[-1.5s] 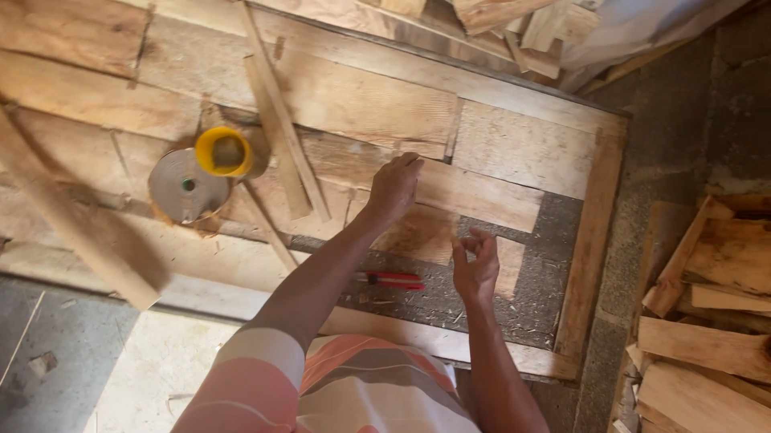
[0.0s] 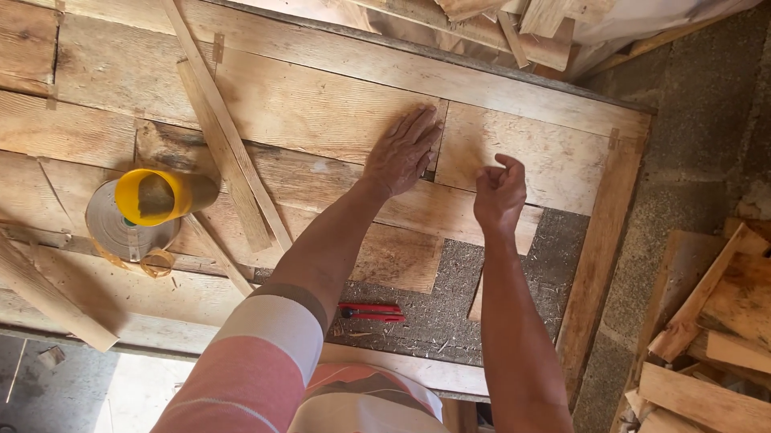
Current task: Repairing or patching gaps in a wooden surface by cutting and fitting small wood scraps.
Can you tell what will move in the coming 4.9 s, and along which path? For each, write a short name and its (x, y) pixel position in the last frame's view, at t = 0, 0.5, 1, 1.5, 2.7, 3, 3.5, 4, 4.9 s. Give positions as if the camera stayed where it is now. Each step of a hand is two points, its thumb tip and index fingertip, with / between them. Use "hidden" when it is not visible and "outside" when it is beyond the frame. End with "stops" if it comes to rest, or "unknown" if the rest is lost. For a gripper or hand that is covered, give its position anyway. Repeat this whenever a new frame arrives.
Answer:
red utility knife: (369, 312) (369, 312) (359, 313) (369, 319) (454, 135) (453, 136) (441, 126) (451, 135) (496, 173)
small piece of brown tape: hidden (525, 142) (380, 288) hidden (470, 131) (464, 131) (461, 116) (473, 125) (529, 180)
left hand: (432, 153)/(439, 123) (434, 156)/(441, 121) (437, 162)/(444, 126) (445, 168)/(442, 126) (440, 170)/(446, 123) (438, 169)/(447, 122) (438, 163)/(442, 127) (441, 169)/(445, 122) (442, 170)/(442, 124)
right hand: (482, 171)/(498, 159) (504, 169)/(519, 155) (370, 334)/(376, 304) (385, 331)/(384, 322) (457, 151)/(463, 146) (457, 149)/(464, 145) (447, 149)/(450, 141) (456, 146)/(462, 143) (503, 194)/(507, 192)

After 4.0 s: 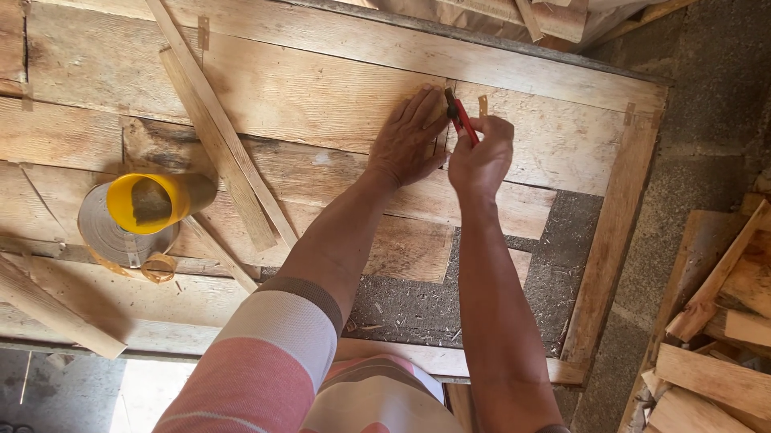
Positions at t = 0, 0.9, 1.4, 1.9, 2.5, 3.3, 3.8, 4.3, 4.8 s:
red utility knife: (460, 118) (507, 154) (519, 138) stops
small piece of brown tape: (483, 106) (541, 160) (509, 113) (452, 76) (449, 78) (444, 78) (440, 76) (449, 76) (448, 76)
right hand: (465, 129)/(471, 125) (514, 177)/(519, 175) (521, 122)/(537, 110) (463, 79)/(484, 59) (461, 81)/(483, 57) (460, 83)/(482, 57) (444, 76)/(477, 58) (456, 77)/(495, 73) (461, 76)/(497, 76)

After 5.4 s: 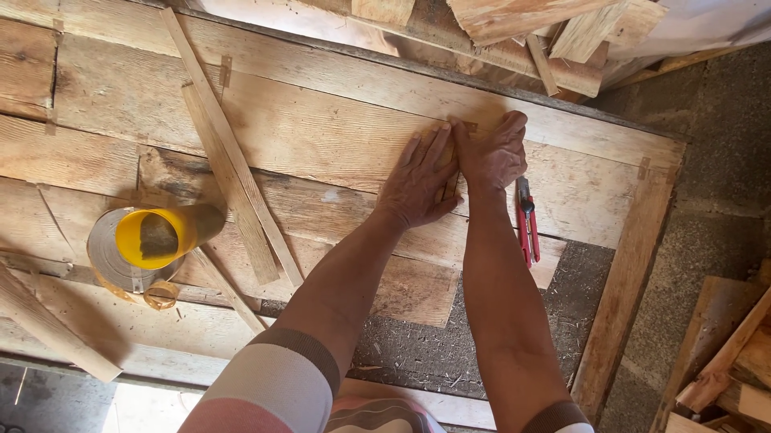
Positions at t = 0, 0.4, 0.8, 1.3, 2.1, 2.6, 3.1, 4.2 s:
left hand: (462, 196)/(461, 149) (462, 198)/(462, 152) (461, 196)/(462, 150) (461, 196)/(462, 150) (461, 196)/(462, 148) (459, 195)/(460, 149) (458, 196)/(460, 150) (453, 183)/(464, 152)
right hand: (455, 121)/(507, 118) (464, 123)/(512, 121) (455, 120)/(509, 118) (461, 115)/(508, 119) (460, 114)/(509, 117) (460, 115)/(508, 115) (466, 115)/(510, 116) (467, 209)/(465, 196)

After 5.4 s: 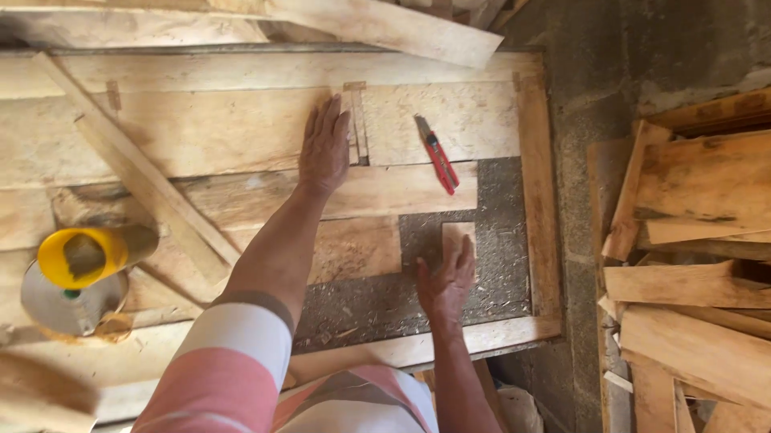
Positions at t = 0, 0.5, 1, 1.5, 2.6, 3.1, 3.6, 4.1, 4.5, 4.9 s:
red utility knife: (437, 155) (437, 155) (437, 155) (437, 155) (437, 155) (452, 164) (448, 162) (438, 266) (401, 307) (395, 307)
small rectangular wood scrap: (458, 244) (458, 252) (464, 255) (442, 263) (452, 273) (453, 292) stops
left hand: (343, 136)/(344, 112) (345, 141)/(343, 138) (336, 151)/(337, 146) (340, 185)/(341, 160) (340, 293)/(330, 271) (226, 407)/(217, 399) (224, 336)/(222, 331) (188, 313)/(186, 305) (218, 295)/(200, 293) (200, 302)/(197, 300)
right hand: (421, 260)/(451, 229) (435, 278)/(477, 256) (446, 284)/(487, 265) (439, 296)/(469, 270) (444, 292)/(466, 274) (453, 207)/(460, 191) (446, 206)/(461, 192) (427, 304)/(430, 284) (391, 351)/(391, 328) (383, 352)/(385, 326)

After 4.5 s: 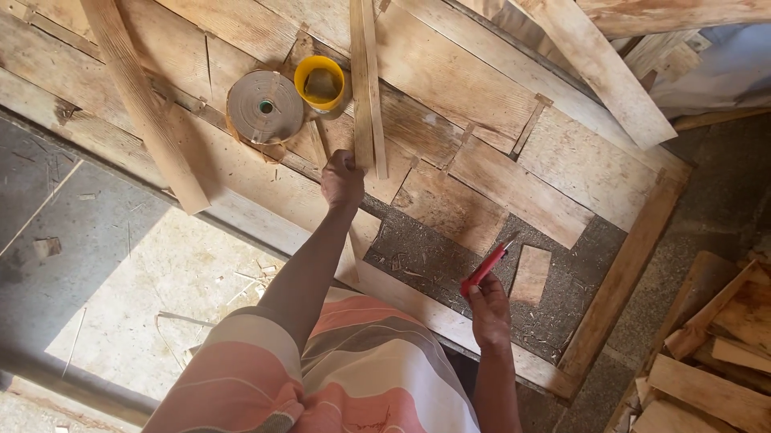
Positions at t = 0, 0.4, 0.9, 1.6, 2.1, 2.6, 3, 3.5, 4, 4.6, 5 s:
red utility knife: (487, 266) (483, 263) (495, 273) (492, 253) (463, 244) (481, 273) (480, 276) (478, 277) (474, 278) (476, 276) (487, 257)
wider flat wood strip: (360, 78) (358, 75) (410, 103) (463, 179) (437, 135) (391, 108) (374, 103) (357, 95) (361, 82) stops
long thin wood strip: (373, 75) (373, 75) (373, 75) (373, 75) (373, 75) (373, 75) (373, 75) (373, 75) (386, 87) (382, 80) (460, 149)
left hand: (365, 170)/(354, 161) (357, 164)/(354, 162) (376, 204)/(375, 200) (411, 256)/(411, 253) (402, 229)/(402, 226) (377, 197)/(376, 192) (368, 194)/(366, 190) (360, 183)/(355, 188) (387, 172)/(376, 155) (377, 174)/(374, 167) (423, 262)/(423, 258)
right hand: (473, 287)/(478, 272) (467, 285)/(475, 268) (469, 287)/(476, 275) (468, 267)/(467, 253) (445, 257)/(444, 252) (460, 285)/(460, 278) (461, 285)/(461, 280) (458, 288)/(459, 281) (456, 289)/(456, 282) (458, 288)/(458, 281) (467, 266)/(467, 259)

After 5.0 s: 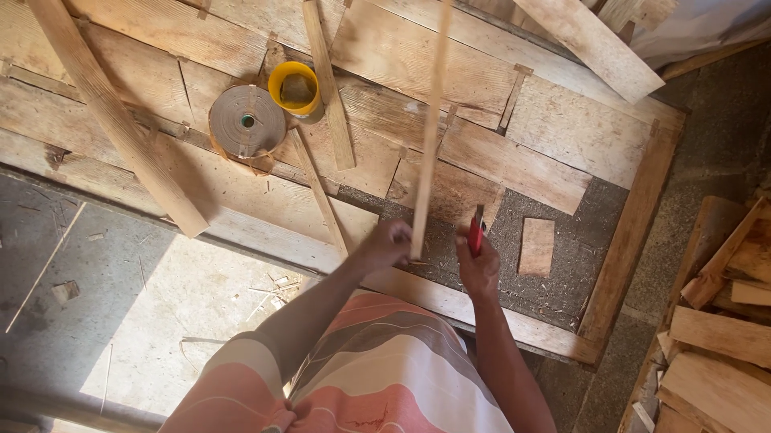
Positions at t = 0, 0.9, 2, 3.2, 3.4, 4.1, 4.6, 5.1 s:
red utility knife: (476, 230) (481, 248) (481, 248) (506, 176) (515, 162) (551, 136) stops
long thin wood strip: (432, 126) (500, 205) (497, 203) (559, 177) (562, 156) (615, 116) stops
left hand: (413, 245)/(412, 241) (489, 171)/(510, 155) (487, 172)/(500, 153) (478, 158)/(472, 152) (477, 149)/(473, 147) (473, 147)/(489, 129) (480, 147)/(495, 120) (485, 145)/(497, 119)
right hand: (457, 241)/(456, 235) (468, 258)/(473, 247) (470, 257)/(473, 246) (513, 181)/(516, 169) (521, 160)/(521, 160) (558, 145)/(560, 134) stops

